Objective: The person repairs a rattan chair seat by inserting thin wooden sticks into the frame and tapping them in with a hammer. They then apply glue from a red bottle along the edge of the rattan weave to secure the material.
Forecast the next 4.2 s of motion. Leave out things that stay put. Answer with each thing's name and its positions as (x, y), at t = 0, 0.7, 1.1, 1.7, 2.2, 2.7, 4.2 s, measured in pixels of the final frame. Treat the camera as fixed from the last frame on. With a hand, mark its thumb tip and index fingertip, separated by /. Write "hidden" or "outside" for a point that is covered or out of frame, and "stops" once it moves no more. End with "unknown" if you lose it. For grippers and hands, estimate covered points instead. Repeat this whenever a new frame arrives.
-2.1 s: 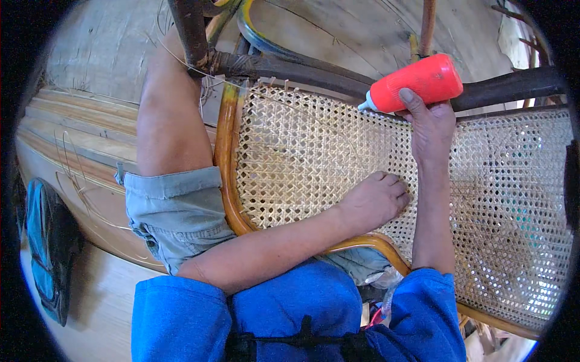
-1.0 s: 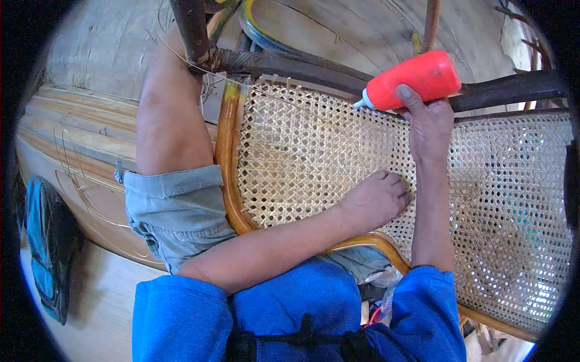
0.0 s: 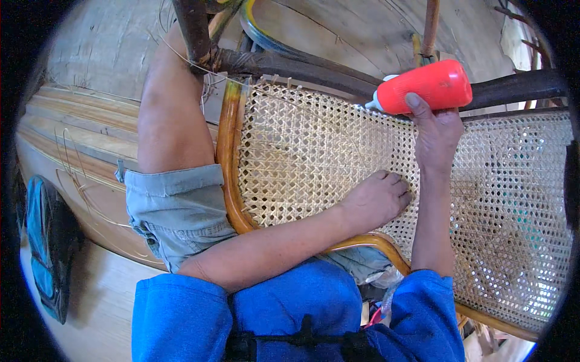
red glue bottle: (421, 88) (402, 73) (411, 79) (391, 61) (394, 66) (390, 62) (374, 54)
right hand: (409, 92)/(420, 81) (391, 80)/(397, 73) (408, 81)/(415, 69) (380, 72)/(386, 62) (388, 68)/(391, 62) (376, 67)/(383, 62) (359, 62)/(368, 55)

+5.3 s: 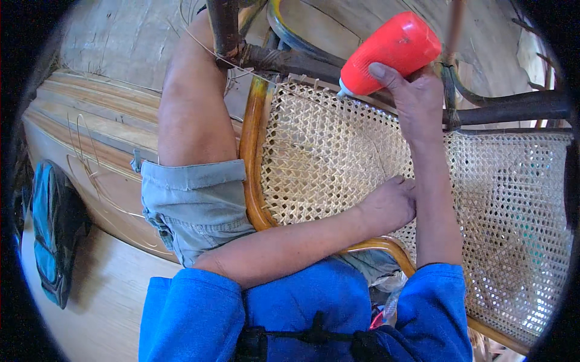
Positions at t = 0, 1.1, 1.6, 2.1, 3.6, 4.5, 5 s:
red glue bottle: (390, 54) (416, 107) (418, 104) (418, 104) (409, 103) (416, 104) (416, 105)
bunch of small wooden pegs: (309, 82) (306, 73) (311, 62) (289, 40) (279, 9) (274, 64) (261, 47)
left hand: (405, 213)/(409, 210) (315, 95)/(317, 83) (323, 64)/(321, 61) (301, 39)/(295, 49) outside (295, 71)/(280, 72) (257, 30)/(268, 30)
right hand: (372, 66)/(383, 53) (443, 118)/(421, 94) (444, 116)/(420, 91) (442, 115)/(421, 94) (433, 113)/(407, 91) (439, 115)/(415, 92) (439, 116)/(413, 94)

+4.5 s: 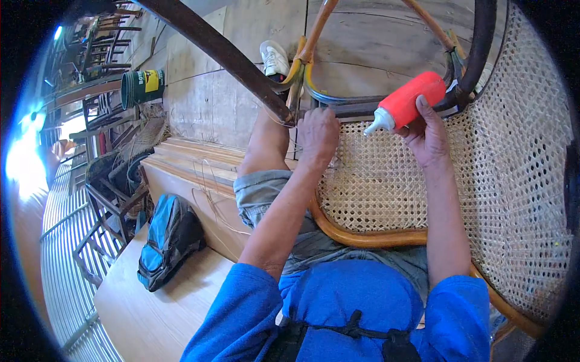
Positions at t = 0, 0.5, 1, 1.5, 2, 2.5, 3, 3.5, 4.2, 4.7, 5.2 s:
red glue bottle: (408, 101) (407, 103) (411, 103) (410, 102) (410, 103) (410, 105) (408, 118) (395, 146) (422, 177) (434, 176) (415, 159)
bunch of small wooden pegs: (321, 118) (299, 110) (309, 141) (294, 126) (321, 140) (310, 129) (289, 122) (409, 319) (469, 303) (486, 349) hidden
left hand: (335, 118)/(327, 122) (291, 102)/(297, 100) (317, 143)/(317, 142) (290, 118)/(296, 125) (324, 141)/(315, 142) (319, 129)/(317, 130) (270, 108)/(274, 118) (442, 308)/(424, 291) (478, 301)/(464, 303) (508, 344)/(491, 333) outside/(456, 353)
right hand: (424, 98)/(408, 92) (423, 99)/(407, 95) (427, 99)/(413, 94) (426, 99)/(412, 94) (427, 99)/(412, 94) (427, 101)/(411, 97) (424, 111)/(401, 107) (406, 141)/(385, 138) (536, 128)/(517, 111) (539, 133)/(520, 115) (500, 112)/(473, 99)

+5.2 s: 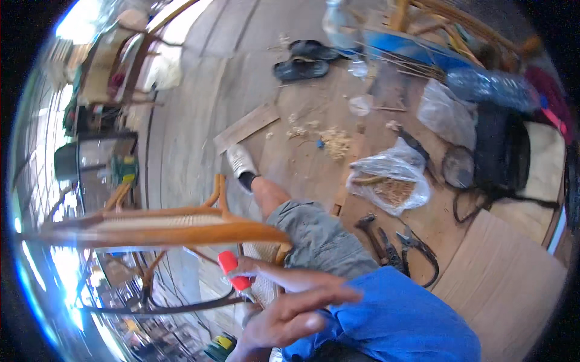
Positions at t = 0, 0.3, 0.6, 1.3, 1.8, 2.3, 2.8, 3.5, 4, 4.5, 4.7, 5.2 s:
red glue bottle: (235, 271) (243, 257) (244, 253) (246, 252) (245, 253) (244, 255) (248, 246) stops
left hand: (318, 320)/(352, 291) (210, 323)/(226, 325) (238, 287)/(240, 285) (243, 290)/(244, 289) (256, 278)/(257, 278) (247, 280)/(249, 280) (253, 311)/(255, 309) (255, 308)/(259, 307) (267, 294)/(268, 294) (255, 299)/(263, 298) (258, 294)/(266, 294) (263, 288)/(264, 289)
right hand: (208, 220)/(216, 224) (238, 257)/(245, 259) (237, 248)/(243, 247) (238, 250)/(247, 246) (237, 250)/(246, 246) (235, 252)/(245, 248) (239, 243)/(248, 239) (237, 244)/(243, 241) stops

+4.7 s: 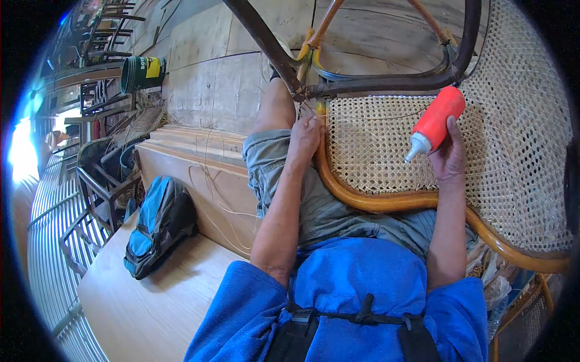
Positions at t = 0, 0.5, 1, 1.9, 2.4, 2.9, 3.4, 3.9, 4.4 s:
red glue bottle: (438, 121) (437, 121) (437, 120) (449, 115) (390, 60) (381, 61) (373, 57) (379, 53) (366, 57)
left hand: (320, 117)/(323, 128) (327, 118)/(322, 116) (329, 121)/(324, 121) (342, 144)/(341, 147) (346, 139)/(343, 140) (358, 151)/(355, 123) (372, 144)/(371, 128) (373, 141)/(370, 141) (375, 142)/(371, 142)
right hand: (453, 118)/(438, 107) (454, 118)/(437, 109) (453, 118)/(436, 108) (463, 117)/(451, 104) (383, 64)/(393, 56) (372, 69)/(384, 60) (366, 66)/(375, 56) (372, 60)/(381, 54) (360, 68)/(366, 59)

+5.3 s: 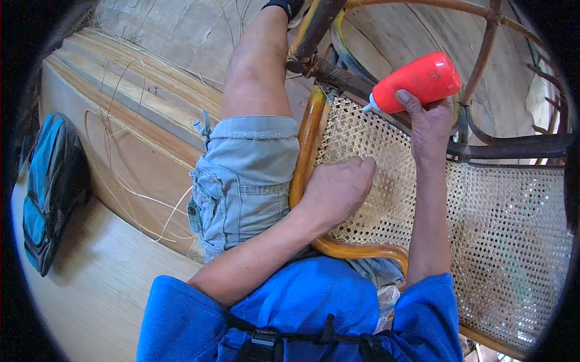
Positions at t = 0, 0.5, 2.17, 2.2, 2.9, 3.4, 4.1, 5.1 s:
red glue bottle: (414, 83) (419, 86) (411, 80) (411, 79) (402, 78) (396, 68) (400, 74) (377, 59)
right hand: (400, 90)/(411, 81) (411, 90)/(423, 78) (399, 83)/(408, 74) (399, 83)/(409, 74) (395, 81)/(406, 73) (378, 78)/(391, 66) (389, 80)/(402, 68) (352, 78)/(372, 56)

